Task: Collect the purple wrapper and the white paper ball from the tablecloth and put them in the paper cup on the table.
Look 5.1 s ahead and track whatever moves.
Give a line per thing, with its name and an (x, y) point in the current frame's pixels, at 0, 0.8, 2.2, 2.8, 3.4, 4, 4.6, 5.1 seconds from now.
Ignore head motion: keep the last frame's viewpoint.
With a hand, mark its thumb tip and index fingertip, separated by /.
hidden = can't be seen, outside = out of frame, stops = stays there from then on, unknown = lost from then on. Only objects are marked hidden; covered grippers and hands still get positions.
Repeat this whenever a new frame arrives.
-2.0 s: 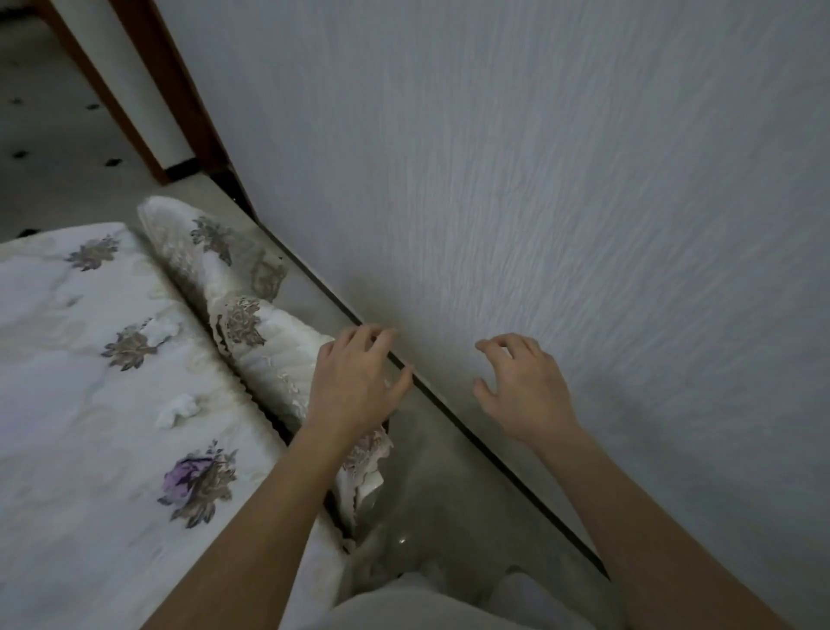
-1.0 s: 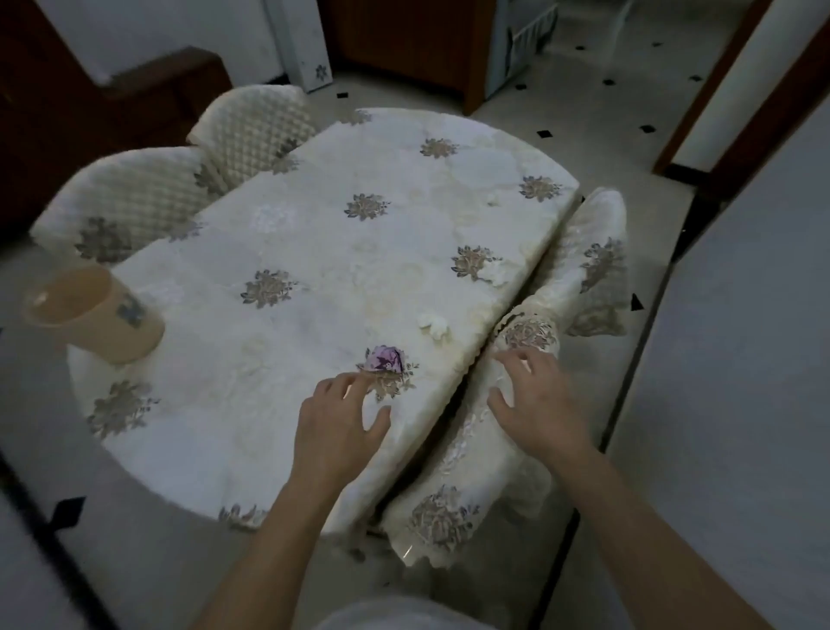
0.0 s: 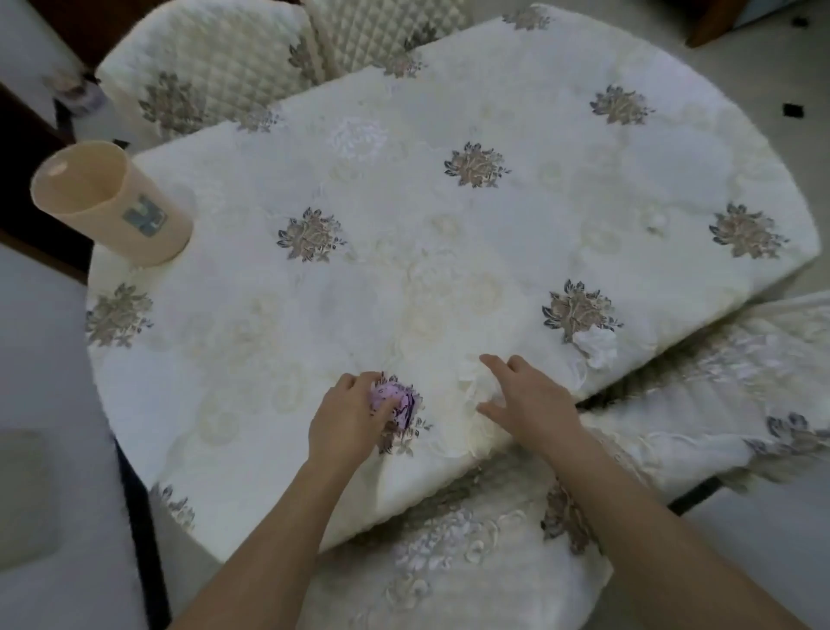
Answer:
purple wrapper: (393, 401) (397, 405) (67, 526) outside outside outside outside outside
white paper ball: (477, 382) (477, 379) (197, 446) outside outside outside outside outside
left hand: (392, 396)/(379, 374) (397, 397)/(391, 408) (45, 529)/(17, 612) outside outside outside outside outside
right hand: (477, 404)/(484, 356) (471, 393)/(486, 378) (162, 461)/(200, 490) outside outside outside outside outside

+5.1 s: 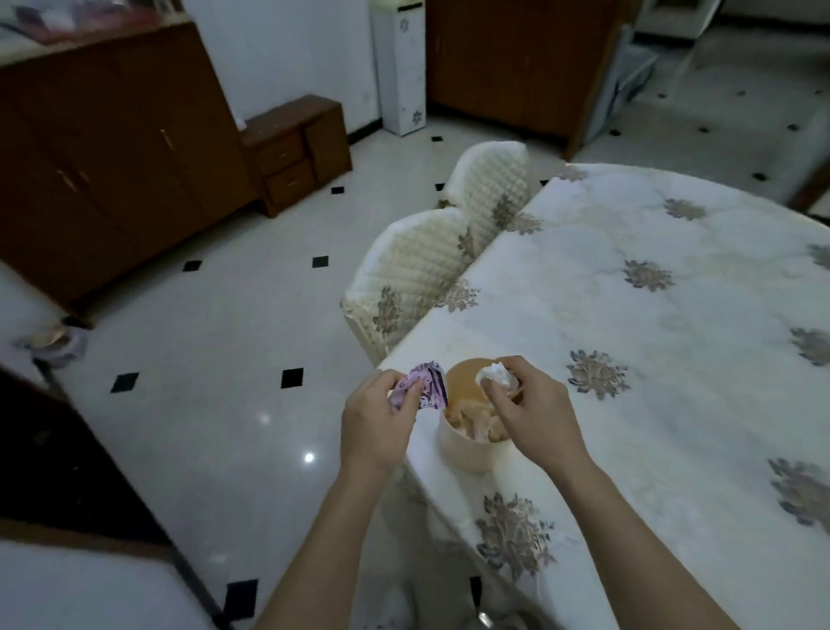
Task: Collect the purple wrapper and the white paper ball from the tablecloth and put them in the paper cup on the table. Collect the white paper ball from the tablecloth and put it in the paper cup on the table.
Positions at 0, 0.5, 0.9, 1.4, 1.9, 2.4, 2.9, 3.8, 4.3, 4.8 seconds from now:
purple wrapper: (421, 386) (464, 372) (476, 423) (476, 423) (476, 423) hidden hidden hidden hidden hidden
white paper ball: (495, 377) (506, 373) (506, 384) (495, 434) (495, 434) hidden hidden hidden hidden hidden
left hand: (417, 383)/(405, 408) (458, 370)/(442, 370) (477, 389)/(466, 359) (485, 380)/(478, 345) (590, 381)/(587, 350) outside outside outside outside outside
right hand: (487, 381)/(490, 379) (504, 380)/(511, 371) (506, 395)/(518, 364) (519, 395)/(527, 364) (641, 424)/(665, 394) outside outside outside outside outside

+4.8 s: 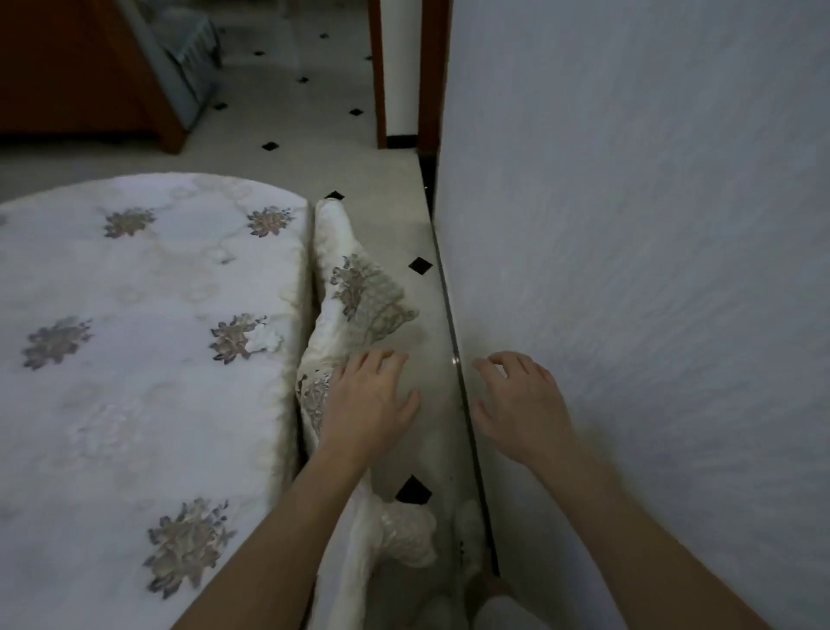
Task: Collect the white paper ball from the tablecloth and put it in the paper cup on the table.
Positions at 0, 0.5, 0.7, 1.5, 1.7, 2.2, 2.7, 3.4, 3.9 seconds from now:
white paper ball: (263, 339) (263, 339) (263, 339) (263, 339) (263, 339) (263, 339) (257, 343) (262, 345) (178, 294)
small white paper scrap: (223, 257) (223, 257) (223, 257) (223, 257) (223, 257) (223, 257) (223, 257) (225, 263) (190, 231)
left hand: (414, 391)/(401, 361) (365, 303)/(349, 292) (370, 275)/(357, 259) (255, 238)/(237, 236) (224, 255)/(204, 257) (198, 296)/(178, 306) (242, 323)/(224, 347) (260, 329)/(254, 340) (179, 278)/(177, 284)
right hand: (484, 406)/(483, 373) (435, 315)/(434, 292) (426, 276)/(426, 261) (298, 209)/(292, 201) (260, 212)/(252, 204) (215, 242)/(198, 235) (228, 256)/(208, 254) (223, 260)/(228, 264) (189, 228)/(191, 235)

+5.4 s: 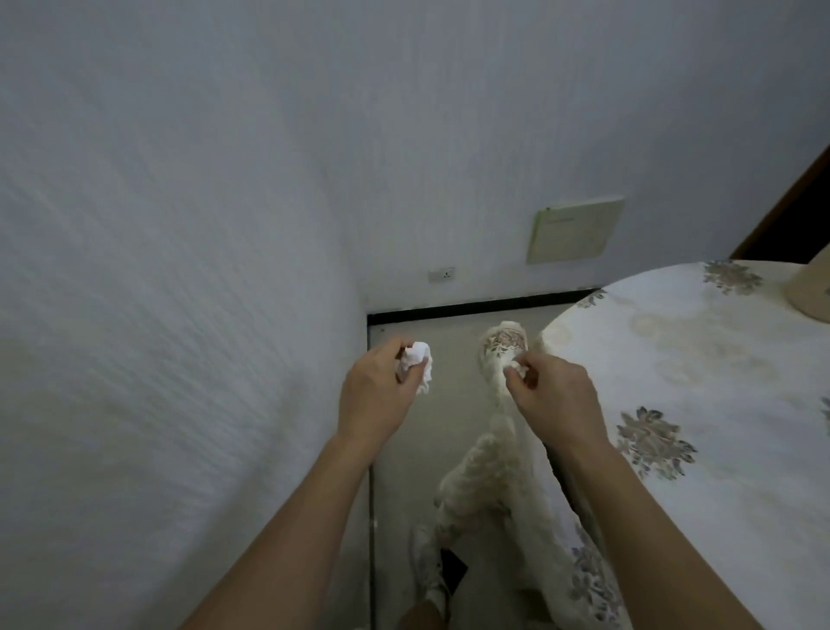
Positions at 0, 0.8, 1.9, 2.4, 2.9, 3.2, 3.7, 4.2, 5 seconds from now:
white paper ball: (416, 364) (399, 230) (493, 137) (564, 112) (669, 121) (767, 122) outside outside outside
small white paper scrap: (517, 368) (455, 247) (539, 155) (601, 127) (690, 148) (789, 148) outside outside outside
left hand: (423, 359)/(413, 354) (400, 218)/(394, 221) (496, 127)/(495, 128) (566, 102)/(567, 102) (671, 112)/(672, 112) (769, 113)/(768, 113) outside outside outside
right hand: (511, 369)/(515, 379) (452, 244)/(456, 252) (535, 151)/(535, 160) (599, 121)/(597, 130) (688, 140)/(688, 150) (789, 140)/(785, 151) outside outside outside

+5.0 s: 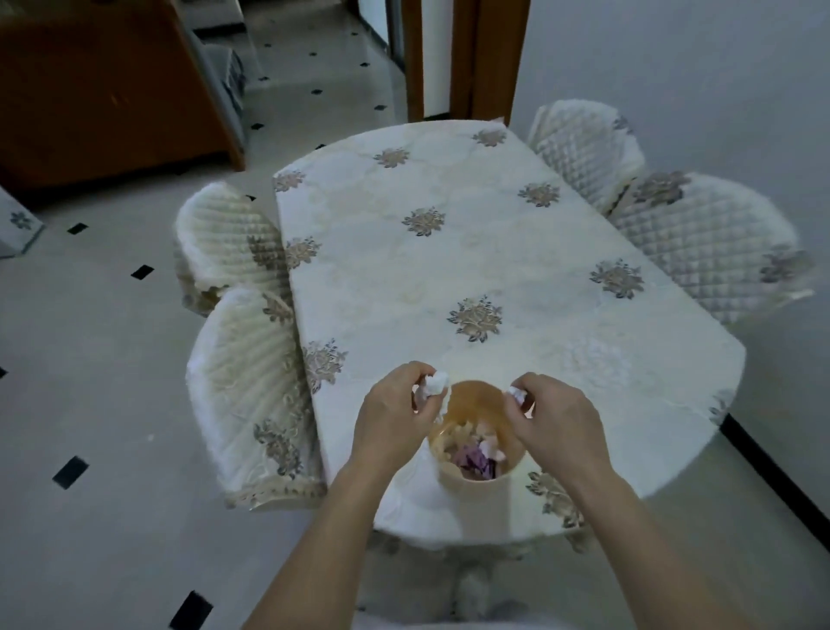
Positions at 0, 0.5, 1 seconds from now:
white paper ball: (433, 387) (465, 388) hidden
left hand: (441, 391)/(435, 385) (463, 398)/(464, 384) (471, 410)/(477, 374)
right hand: (510, 396)/(512, 399) (512, 405)/(516, 409) (499, 430)/(518, 413)

